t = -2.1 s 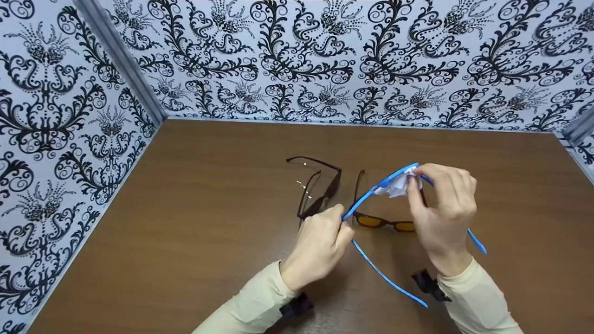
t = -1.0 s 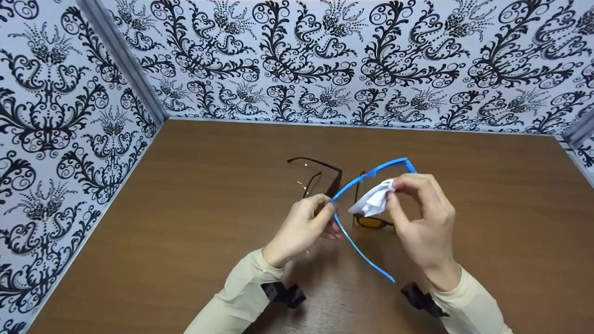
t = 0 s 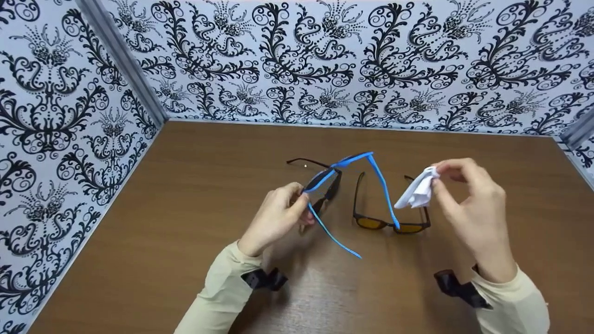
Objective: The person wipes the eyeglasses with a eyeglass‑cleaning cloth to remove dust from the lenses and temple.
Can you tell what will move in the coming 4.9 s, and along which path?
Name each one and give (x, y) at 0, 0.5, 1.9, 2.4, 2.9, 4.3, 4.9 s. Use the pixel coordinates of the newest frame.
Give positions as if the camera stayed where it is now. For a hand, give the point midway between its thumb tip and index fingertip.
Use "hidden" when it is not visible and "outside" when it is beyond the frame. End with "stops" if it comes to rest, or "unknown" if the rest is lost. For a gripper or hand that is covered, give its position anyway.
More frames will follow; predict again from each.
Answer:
blue-framed sunglasses: (336, 167) (322, 153) (356, 184) (353, 181) (322, 155) (350, 178) (314, 152)
white cleaning cloth: (419, 189) (397, 200) (400, 195) (398, 195) (387, 210) (393, 195) (383, 212)
left hand: (311, 203) (302, 192) (325, 219) (322, 215) (301, 194) (320, 213) (293, 190)
right hand: (440, 177) (415, 190) (414, 185) (412, 186) (399, 198) (410, 185) (394, 203)

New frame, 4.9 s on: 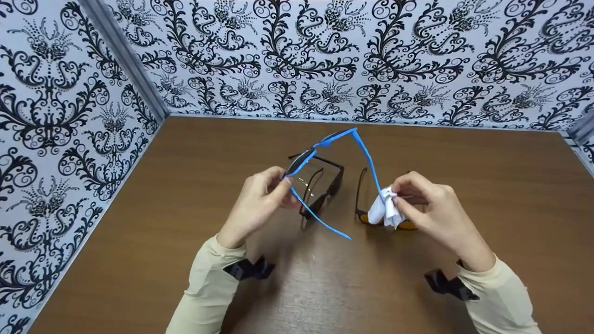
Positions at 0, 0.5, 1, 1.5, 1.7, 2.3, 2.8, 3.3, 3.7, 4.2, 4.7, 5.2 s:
blue-framed sunglasses: (316, 148) (315, 147) (334, 161) (344, 171) (348, 179) (344, 176) (327, 164) (324, 160) (336, 166) (354, 179) (344, 170) (327, 155)
white cleaning cloth: (386, 209) (378, 217) (376, 207) (379, 197) (379, 193) (375, 197) (368, 213) (370, 220) (377, 208) (385, 189) (384, 194) (383, 211)
left hand: (294, 186) (294, 186) (306, 197) (312, 208) (315, 212) (312, 209) (298, 198) (295, 197) (307, 201) (324, 211) (316, 204) (307, 191)
right hand: (397, 199) (387, 205) (389, 201) (395, 192) (397, 188) (390, 195) (381, 211) (383, 216) (391, 203) (398, 184) (399, 192) (398, 213)

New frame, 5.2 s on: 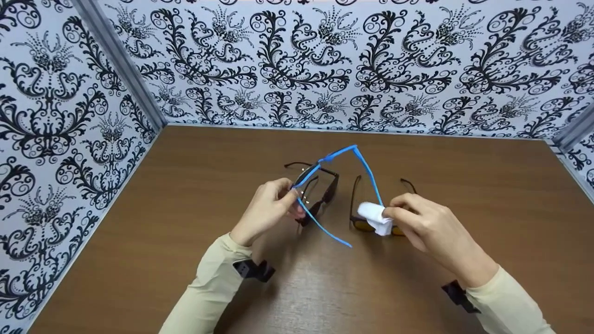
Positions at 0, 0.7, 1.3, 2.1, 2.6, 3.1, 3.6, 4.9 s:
blue-framed sunglasses: (321, 163) (330, 162) (346, 165) (366, 177) (368, 179) (355, 172) (344, 167) (369, 180)
white cleaning cloth: (376, 217) (354, 235) (344, 231) (347, 220) (348, 221) (351, 241) (360, 249) (349, 217)
left hand: (302, 198) (313, 199) (327, 202) (343, 213) (346, 214) (333, 207) (324, 201) (346, 212)
right hand: (390, 219) (362, 233) (352, 229) (349, 216) (350, 218) (357, 238) (365, 245) (350, 212)

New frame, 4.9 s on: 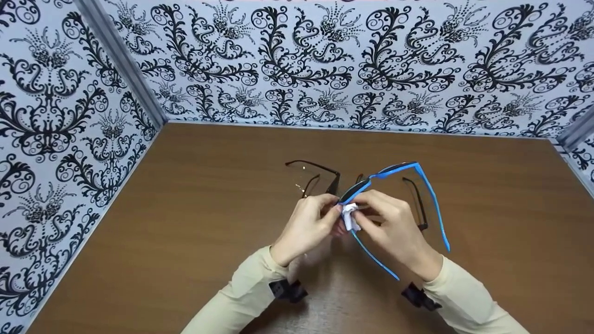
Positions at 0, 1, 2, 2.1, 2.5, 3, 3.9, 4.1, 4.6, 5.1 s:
blue-framed sunglasses: (371, 179) (335, 158) (354, 167) (356, 168) (359, 166) (343, 157) (363, 173) (364, 172) (339, 158) (288, 133)
white cleaning cloth: (351, 216) (372, 257) (341, 228) (341, 227) (341, 222) (353, 231) (344, 226) (346, 227) (361, 234) (387, 223)
left hand: (347, 211) (314, 191) (335, 205) (337, 207) (341, 207) (327, 199) (341, 212) (342, 213) (319, 199) (269, 175)
right hand: (352, 211) (377, 251) (348, 223) (346, 221) (346, 215) (367, 226) (355, 220) (357, 222) (375, 227) (403, 221)

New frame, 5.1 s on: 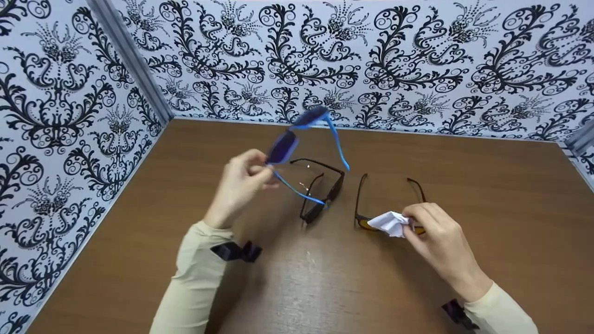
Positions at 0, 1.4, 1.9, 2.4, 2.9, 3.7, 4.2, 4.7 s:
blue-framed sunglasses: (294, 131) (274, 190) (271, 195) stops
white cleaning cloth: (391, 224) (397, 225) (397, 226) (405, 224) (408, 223) (407, 225) (406, 225) (404, 220)
dark sunglasses with black lenses: (327, 199) (327, 199) (327, 199) (327, 199) (329, 200) (342, 197) (343, 192) (350, 183)
left hand: (274, 173) (240, 200) (239, 204) (288, 205) (314, 225) (315, 214) (309, 202) (316, 202)
right hand: (408, 221) (419, 225) (419, 225) (425, 223) (428, 223) (428, 223) (426, 224) (419, 213)

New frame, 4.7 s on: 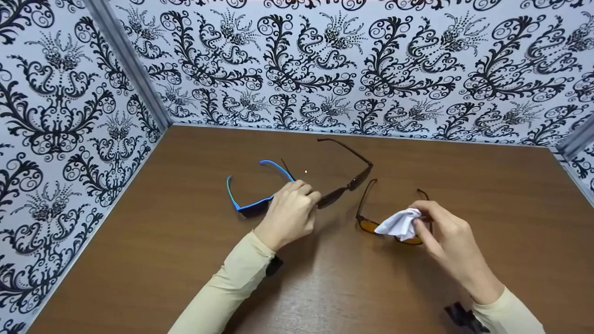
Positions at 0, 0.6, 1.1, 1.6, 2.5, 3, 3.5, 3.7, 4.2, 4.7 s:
white cleaning cloth: (400, 224) (377, 212) (373, 205) (378, 209) (375, 205) (369, 203) (363, 220) (369, 223) (379, 215) (380, 209)
dark sunglasses with black lenses: (347, 187) (375, 191) (378, 188) (376, 186) (378, 179) (377, 182) (383, 192) (383, 193) (382, 193) (378, 190)
left hand: (313, 206) (343, 219) (352, 222) (351, 221) (353, 218) (355, 220) (354, 229) (352, 227) (352, 227) (356, 233)
right hand: (415, 216) (386, 204) (371, 205) (378, 206) (364, 216) (364, 210) (364, 224) (372, 224) (382, 202) (380, 201)

